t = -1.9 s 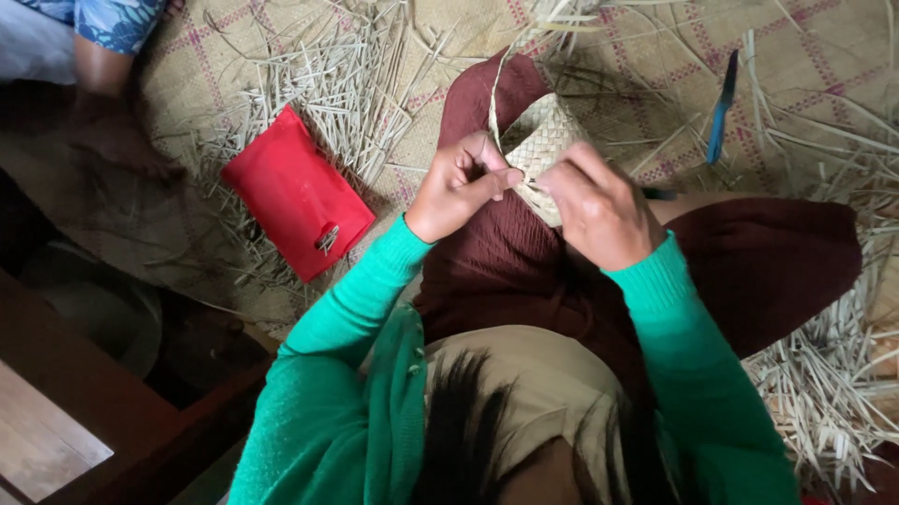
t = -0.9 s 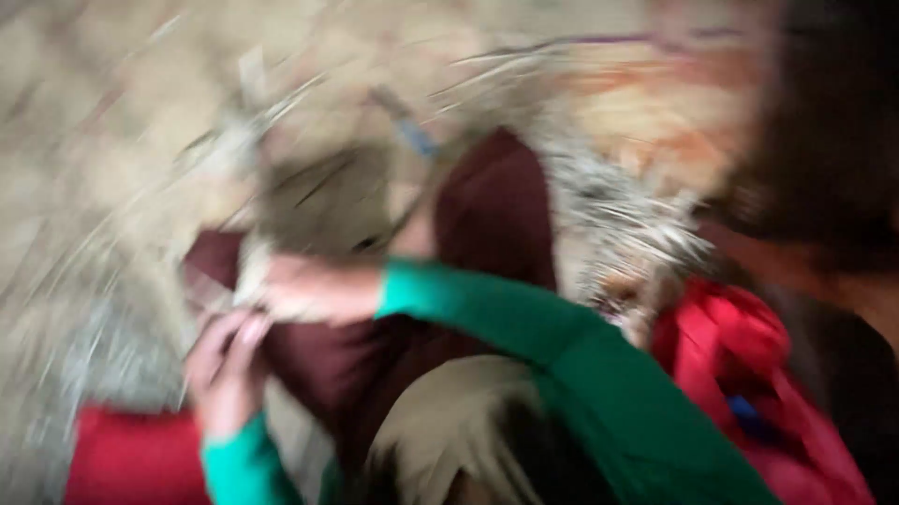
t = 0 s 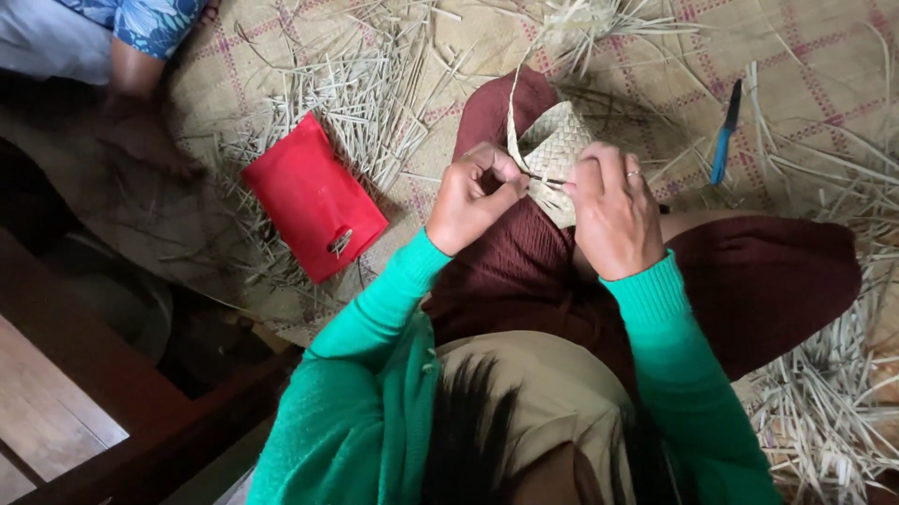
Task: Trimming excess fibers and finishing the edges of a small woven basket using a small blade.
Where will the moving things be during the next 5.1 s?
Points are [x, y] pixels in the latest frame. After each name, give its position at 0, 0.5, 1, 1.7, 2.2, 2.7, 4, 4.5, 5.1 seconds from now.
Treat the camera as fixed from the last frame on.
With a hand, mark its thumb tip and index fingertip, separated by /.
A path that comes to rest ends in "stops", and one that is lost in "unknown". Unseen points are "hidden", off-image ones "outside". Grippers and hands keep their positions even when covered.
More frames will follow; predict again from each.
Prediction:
small woven basket with handle: [553, 157] [555, 165] [558, 171] [561, 167] [557, 170] [559, 170] [573, 180] [575, 202] [573, 208]
small thin black metal tool: [553, 181] [555, 191] [562, 200] [579, 186] [577, 191] [582, 184] [630, 204] [650, 218] [613, 226]
left hand: [528, 183]/[519, 184] [526, 186]/[519, 185] [537, 198]/[527, 197] [540, 202]/[525, 181] [510, 193]/[520, 190] [526, 188]/[536, 188] [566, 201]/[578, 183] [557, 217]/[576, 201] [583, 109]/[583, 84]
right hand: [563, 179]/[583, 180] [568, 195]/[584, 196] [581, 206]/[591, 202] [592, 201]/[605, 194] [592, 205]/[602, 198] [592, 194]/[603, 192] [601, 207]/[603, 210] [619, 217]/[621, 212] [574, 227]/[589, 229]

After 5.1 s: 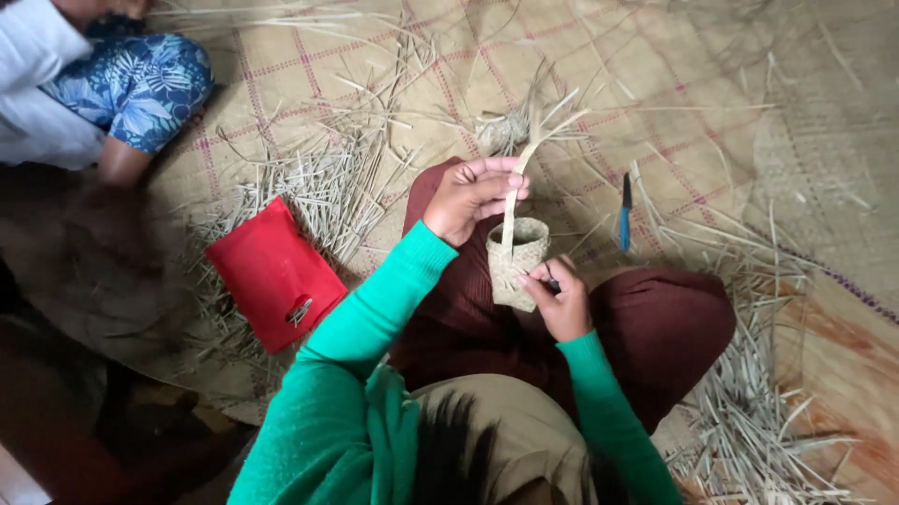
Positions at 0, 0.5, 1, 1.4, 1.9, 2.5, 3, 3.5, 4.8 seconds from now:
small woven basket with handle: [517, 262] [520, 267] [518, 266] [519, 266] [519, 268] [521, 268] [523, 266] [531, 265] [540, 262]
left hand: [519, 182]/[518, 166] [518, 174]/[512, 165] [508, 166]/[510, 163] [514, 156]/[504, 161] [522, 215]/[514, 155] [527, 213]/[531, 178] [514, 212]/[516, 195] [534, 285]/[545, 241] [528, 274]/[535, 204]
right hand: [519, 281]/[532, 283] [521, 283]/[534, 285] [522, 278]/[532, 280] [528, 284]/[533, 283] [530, 283]/[535, 284] [527, 281]/[535, 283] [532, 276]/[533, 276] [535, 279]/[537, 276] [561, 291]/[550, 272]

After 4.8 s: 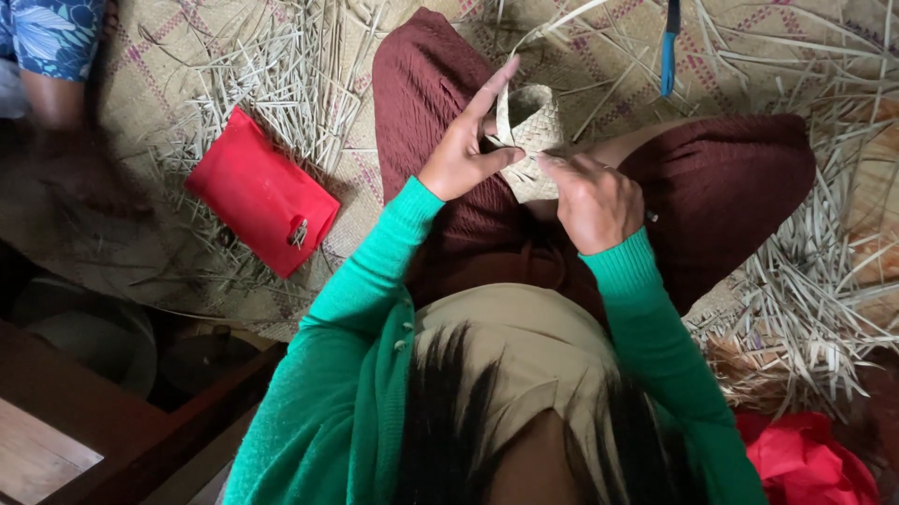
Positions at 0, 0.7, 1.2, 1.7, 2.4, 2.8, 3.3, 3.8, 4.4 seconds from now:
small woven basket with handle: [531, 143] [476, 178] [457, 188] [465, 185] stops
small thin black metal tool: hidden [485, 175] [464, 185] [461, 184] [457, 182] [457, 184] [472, 196] [483, 196] [491, 192]
left hand: [519, 161]/[514, 62] [468, 174]/[478, 68] [424, 182]/[433, 176] [447, 194]/[458, 191] [437, 180]/[442, 173] [433, 185]/[437, 181] [446, 179]/[442, 172] stops
right hand: [562, 176]/[546, 154] [511, 194]/[492, 180] [492, 192]/[468, 192] [490, 187]/[475, 191] [485, 191]/[463, 188] [487, 192]/[458, 188] [486, 207]/[455, 183] [484, 207]/[463, 180] [475, 203]/[464, 182]

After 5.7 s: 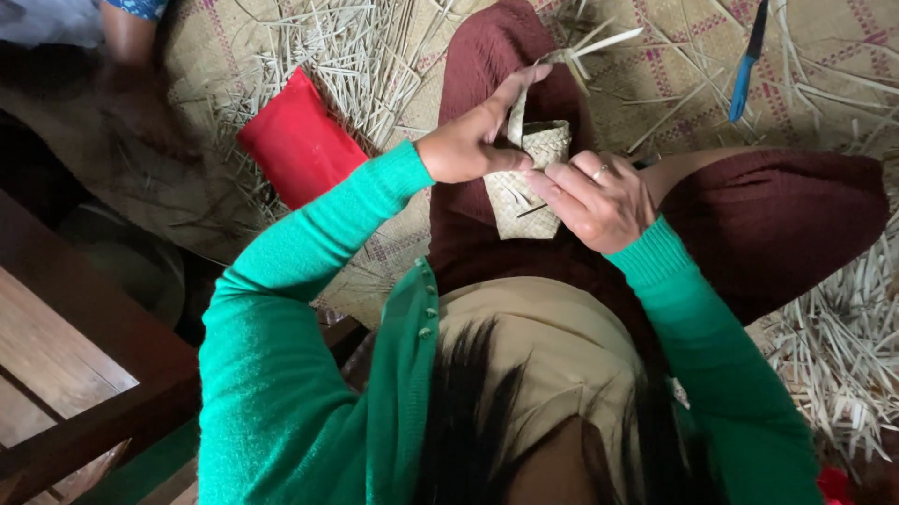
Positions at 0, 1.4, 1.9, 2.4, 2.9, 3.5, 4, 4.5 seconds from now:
small woven basket with handle: [528, 180] [526, 195] [537, 191] [538, 204] [554, 187] [565, 154] [546, 130] [546, 131]
small thin black metal tool: [532, 210] [533, 235] [587, 226] [593, 217] [596, 215] [635, 159] [585, 158] [540, 157]
left hand: [520, 165]/[546, 68] [522, 182]/[574, 118] [518, 190]/[596, 104] [511, 197]/[583, 121] [526, 197]/[579, 92] [550, 185]/[569, 150] [523, 165]/[523, 131] [529, 161]/[523, 138]
right hand: [545, 178]/[528, 165] [551, 216]/[550, 204] [550, 224]/[558, 223] [563, 225]/[561, 221] [570, 222]/[573, 219] [603, 157]/[610, 155] [575, 184]/[557, 148] [570, 187]/[542, 161]

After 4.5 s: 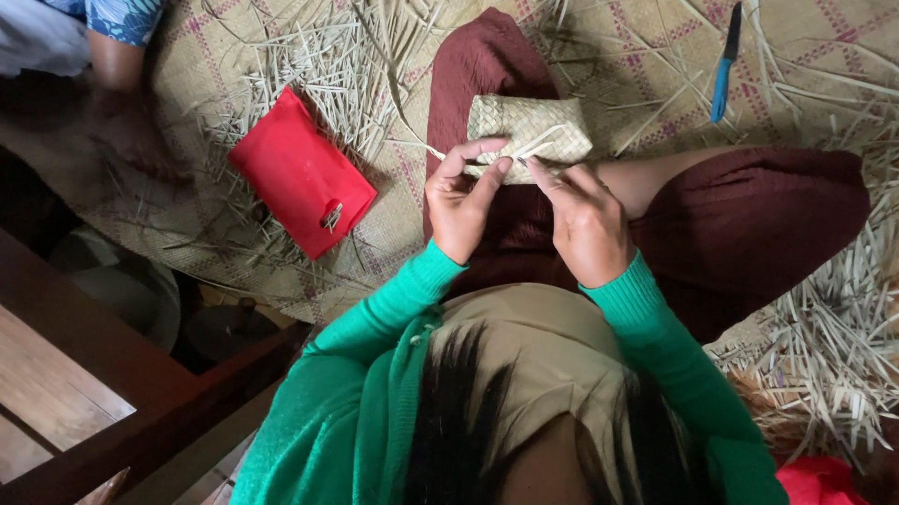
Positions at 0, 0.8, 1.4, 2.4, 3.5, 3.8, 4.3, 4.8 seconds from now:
small woven basket with handle: [527, 136] [532, 129] [537, 129] [531, 129] [515, 126] [514, 121] [512, 124] [501, 124]
small thin black metal tool: [523, 161] [524, 161] [525, 160] hidden [507, 158] [504, 159] [499, 161] [488, 160]
left hand: [513, 165]/[505, 144] [510, 155]/[489, 131] [512, 156]/[492, 121] [515, 152]/[515, 139] [474, 147]/[467, 141] [519, 186]/[515, 164] [476, 140]/[455, 131] [459, 150]/[461, 149]
right hand: [554, 189]/[525, 165] [552, 185]/[528, 156] [547, 175]/[524, 159] [533, 173]/[523, 171] [524, 172]/[517, 169] [525, 176]/[523, 174] [515, 177]/[507, 170] [506, 181]/[497, 169]

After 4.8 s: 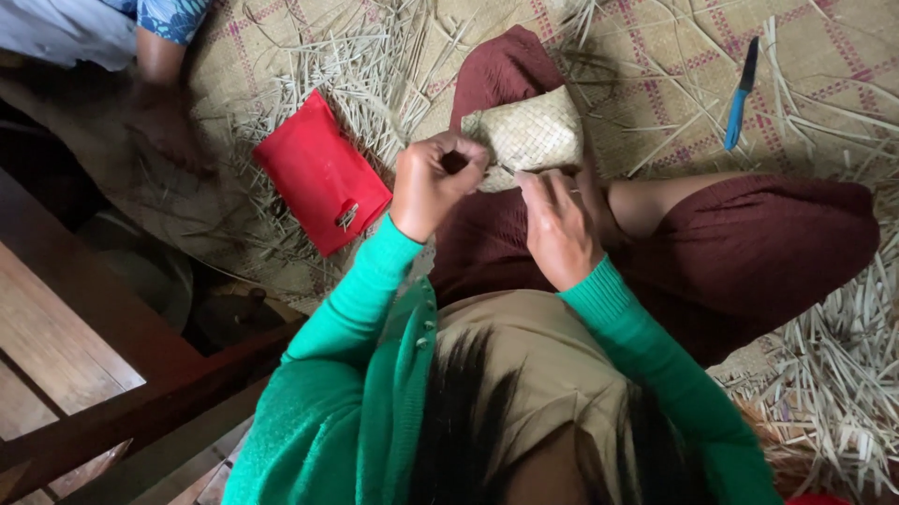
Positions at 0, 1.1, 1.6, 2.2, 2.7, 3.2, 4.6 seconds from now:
small woven basket with handle: [524, 136] [518, 136] [517, 135] [519, 136] [522, 142] [523, 148] [541, 124]
small thin black metal tool: [508, 170] [520, 179] [536, 182] [536, 173] [545, 163] [547, 159] [573, 191]
left hand: [481, 159]/[483, 158] [484, 166]/[483, 170] [491, 171]/[492, 171] [496, 171]/[502, 160] [508, 179]/[503, 176] [508, 186]/[504, 183] [536, 191]/[525, 177]
right hand: [524, 191]/[517, 179] [531, 185]/[546, 165] [554, 195]/[542, 168] [553, 186]/[547, 164] [557, 176]/[558, 169] [555, 172]/[562, 168] [545, 177]/[553, 179]

